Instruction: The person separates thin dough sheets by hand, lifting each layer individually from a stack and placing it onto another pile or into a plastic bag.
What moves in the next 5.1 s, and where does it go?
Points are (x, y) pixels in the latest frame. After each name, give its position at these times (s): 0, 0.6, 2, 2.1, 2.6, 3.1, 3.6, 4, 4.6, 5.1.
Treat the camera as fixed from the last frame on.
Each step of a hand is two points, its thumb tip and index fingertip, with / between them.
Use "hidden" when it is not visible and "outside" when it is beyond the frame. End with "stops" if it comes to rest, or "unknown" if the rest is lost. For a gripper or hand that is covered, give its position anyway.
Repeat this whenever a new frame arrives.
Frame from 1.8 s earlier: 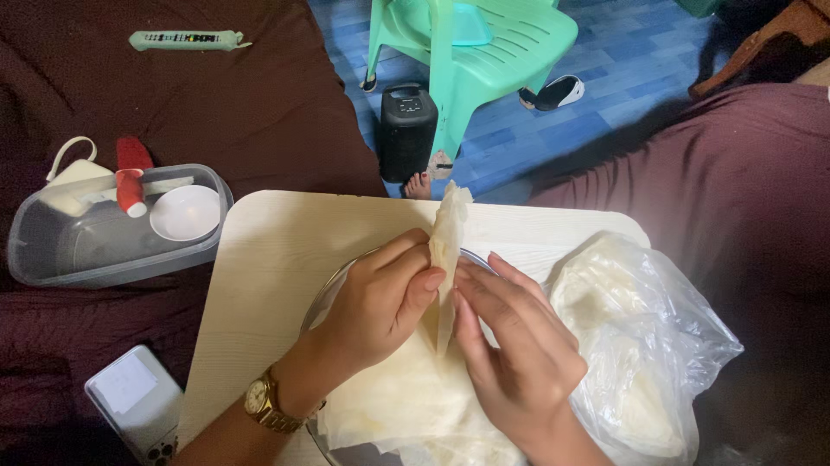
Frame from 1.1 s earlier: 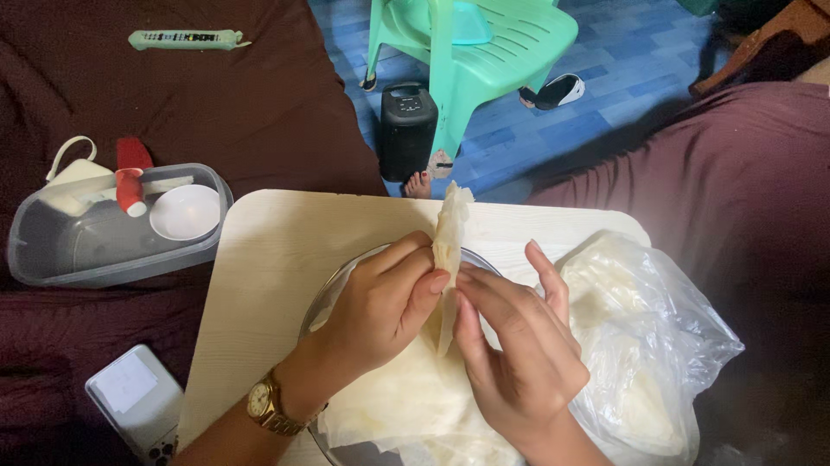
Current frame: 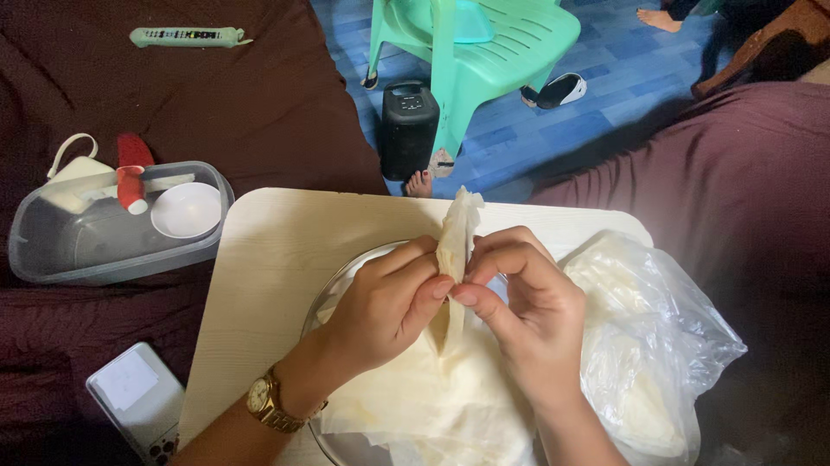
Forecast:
half-round stack of dough sheets: (455, 252) (459, 257) (334, 191) (326, 183) (338, 200) (321, 183) (262, 150) (237, 130) (244, 141) (260, 146)
thin translucent dough sheet: hidden hidden (481, 233) (472, 226) (479, 245) (487, 270) (532, 289) (590, 315) (423, 344) (411, 352)
left hand: (450, 282)/(453, 276) (454, 289)/(462, 271) (244, 192)/(288, 200) (220, 184)/(263, 165) (219, 180)/(266, 152) (189, 171)/(233, 136) (129, 158)/(161, 112) (95, 155)/(135, 92) (110, 157)/(146, 119) (130, 155)/(160, 121)
right hand: (453, 294)/(471, 283) (477, 262)/(486, 254) (545, 231)/(546, 240) (548, 232)/(553, 240) (486, 281)/(499, 222) (538, 260)/(525, 290) (609, 274)/(584, 289) (654, 271)/(631, 292) (460, 328)/(467, 305) (443, 434)/(434, 328)

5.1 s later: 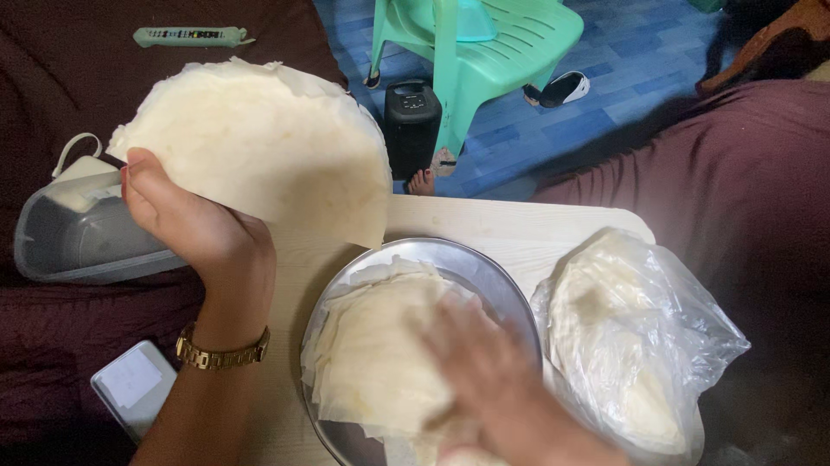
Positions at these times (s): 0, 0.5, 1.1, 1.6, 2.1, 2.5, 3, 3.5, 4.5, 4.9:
half-round stack of dough sheets: (259, 145) (265, 151) (266, 153) (260, 159) (324, 189) (404, 220) (422, 225) (425, 234) (446, 250) (434, 244)
round metal tray: (423, 359) (417, 332) (409, 344) (413, 352) (388, 338) stops
loose pile of dough sheets: (409, 365) (404, 335) (408, 343) (418, 352) (393, 358) stops
left hand: (131, 154)/(161, 120) (139, 156)/(171, 128) (149, 156)/(183, 123) (140, 161)/(170, 123) (217, 165)/(258, 154) (404, 234)/(403, 219) (418, 244)/(400, 248) (422, 248)/(414, 247) (440, 264)/(434, 258) (414, 244)/(409, 248)
right hand: (440, 431)/(432, 326) (491, 445)/(427, 345) (482, 323)/(482, 235) (407, 249)/(409, 240) (464, 173)/(472, 152) (415, 257)/(426, 200) (430, 259)/(437, 218) (450, 258)/(453, 245) (471, 245)/(475, 234) (470, 246)/(470, 238)

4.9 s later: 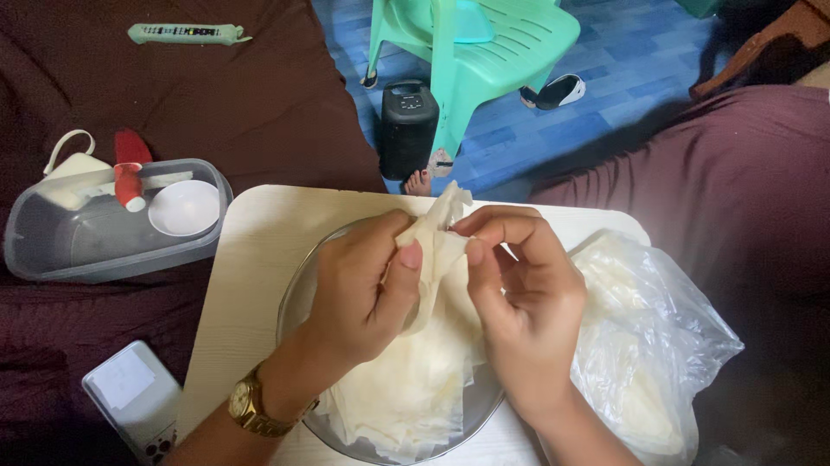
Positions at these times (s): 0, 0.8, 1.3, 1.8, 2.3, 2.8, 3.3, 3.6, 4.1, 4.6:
half-round stack of dough sheets: (437, 246) (450, 264) (449, 276) (430, 256) (408, 242) (339, 190) (345, 192) (310, 172) (313, 164) (606, 329)
thin pale dough sheet: hidden hidden hidden hidden hidden (459, 249) (458, 269) (484, 249) (761, 309) (790, 359)
left hand: (417, 245)/(411, 250) (433, 283)/(424, 279) (419, 279)/(416, 282) (393, 245)/(405, 252) (418, 235)/(439, 212) (280, 158)/(327, 137) (285, 172)/(327, 155) (216, 169)/(261, 120) (206, 145)/(253, 98) (623, 262)/(607, 270)
right hand: (473, 248)/(473, 240) (478, 244)/(498, 254) (458, 261)/(491, 251) (480, 251)/(489, 238) (456, 237)/(453, 261) (503, 236)/(501, 261) (479, 232)/(480, 237) (538, 236)/(535, 239) (727, 253)/(716, 259) (750, 260)/(729, 251)

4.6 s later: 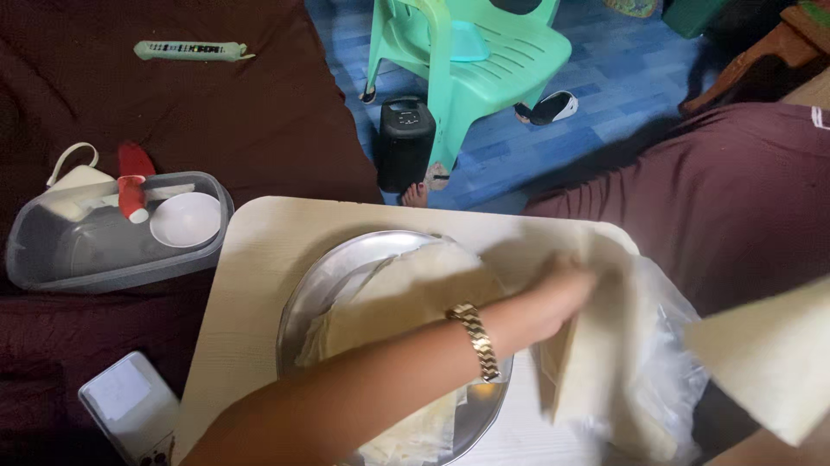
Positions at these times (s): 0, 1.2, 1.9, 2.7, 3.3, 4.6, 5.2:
thin pale dough sheet: (772, 356) (473, 294) (486, 282) (488, 306) (480, 339) (476, 290) (444, 290)
left hand: (615, 266)/(600, 275) (472, 281)/(489, 251) (473, 300)/(476, 280) (475, 315)/(464, 297) (488, 343)/(482, 317) (452, 314)/(454, 310) (450, 309)/(448, 307)
right hand: (732, 261)/(714, 253) (494, 294)/(510, 260) (497, 306)/(502, 289) (511, 304)/(506, 299) (515, 322)/(504, 316) (512, 299)/(540, 277) (474, 312)/(480, 310)

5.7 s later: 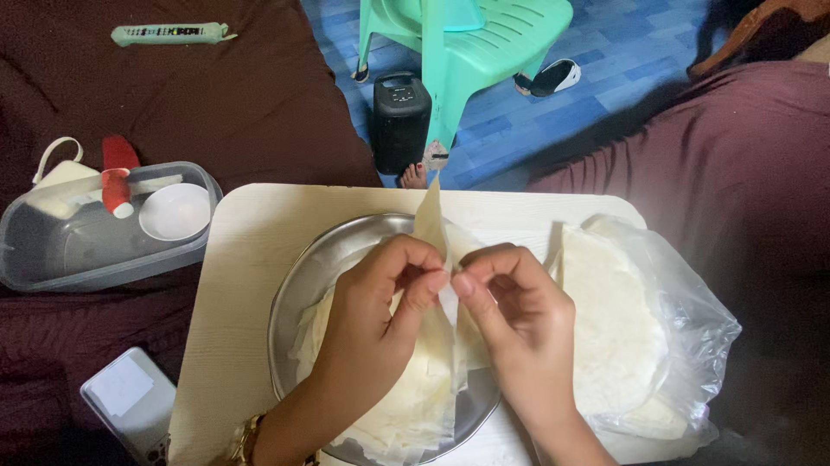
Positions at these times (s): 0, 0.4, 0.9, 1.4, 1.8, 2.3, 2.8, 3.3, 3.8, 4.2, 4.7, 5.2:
thin pale dough sheet: (438, 265) (450, 224) (445, 234) (444, 230) (441, 233) (448, 220) (440, 239) (447, 227) (451, 235) (448, 244) (452, 246) (463, 247)
left hand: (441, 277)/(434, 274) (462, 248)/(430, 259) (436, 200)/(419, 213) (439, 204)/(427, 206) (438, 193)/(431, 207) (427, 185)/(407, 210) (423, 192)/(403, 195) (430, 193)/(411, 198) (453, 180)/(427, 186) (452, 201)/(439, 191) (445, 224)/(418, 231) (435, 236)/(406, 238)
right hand: (460, 281)/(467, 278) (460, 251)/(469, 243) (471, 198)/(472, 199) (474, 192)/(476, 197) (441, 192)/(449, 185) (477, 180)/(487, 189) (467, 197)/(477, 204) (472, 194)/(476, 199) (474, 198)/(476, 200) (455, 209)/(464, 204) (484, 200)/(496, 214) (501, 185)/(505, 192)

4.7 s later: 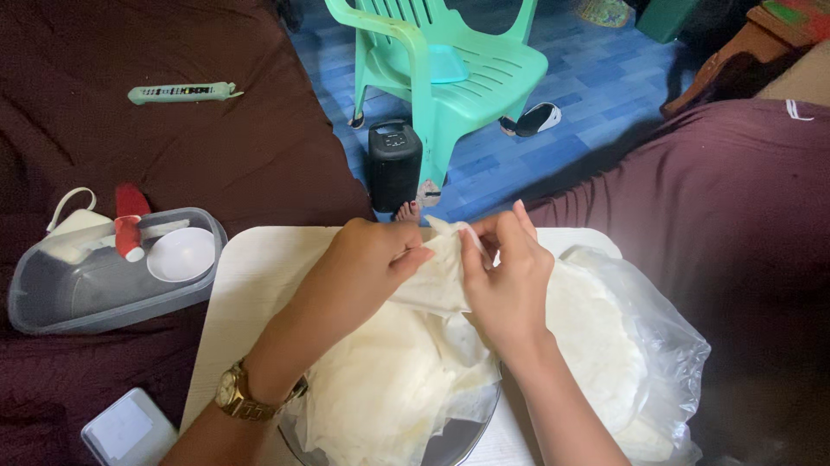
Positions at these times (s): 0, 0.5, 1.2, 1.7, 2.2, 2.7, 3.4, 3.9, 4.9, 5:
thin pale dough sheet: (438, 272) (448, 273) (471, 255) (467, 241) (544, 238) (556, 246) (455, 272) (430, 247) (406, 366) (406, 366)
thin dough sheet with small holes: hidden hidden (416, 248) (384, 229) (294, 186) (225, 166) (258, 179) (268, 181) (372, 283) (383, 265)
left hand: (431, 252)/(407, 258) (423, 263)/(397, 265) (397, 201)/(383, 232) (352, 177)/(349, 206) (199, 132)/(213, 186) (194, 129)/(212, 179) (222, 126)/(236, 181) (231, 123)/(241, 180) (344, 194)/(358, 229) (334, 192)/(346, 217)
right hand: (467, 230)/(477, 242) (481, 216)/(485, 222) (503, 214)/(502, 221) (474, 220)/(474, 205) (608, 211)/(618, 208) (557, 209)/(564, 202) (464, 279)/(452, 233) (407, 363)/(424, 255) (434, 310)/(430, 306) (458, 295)/(456, 285)

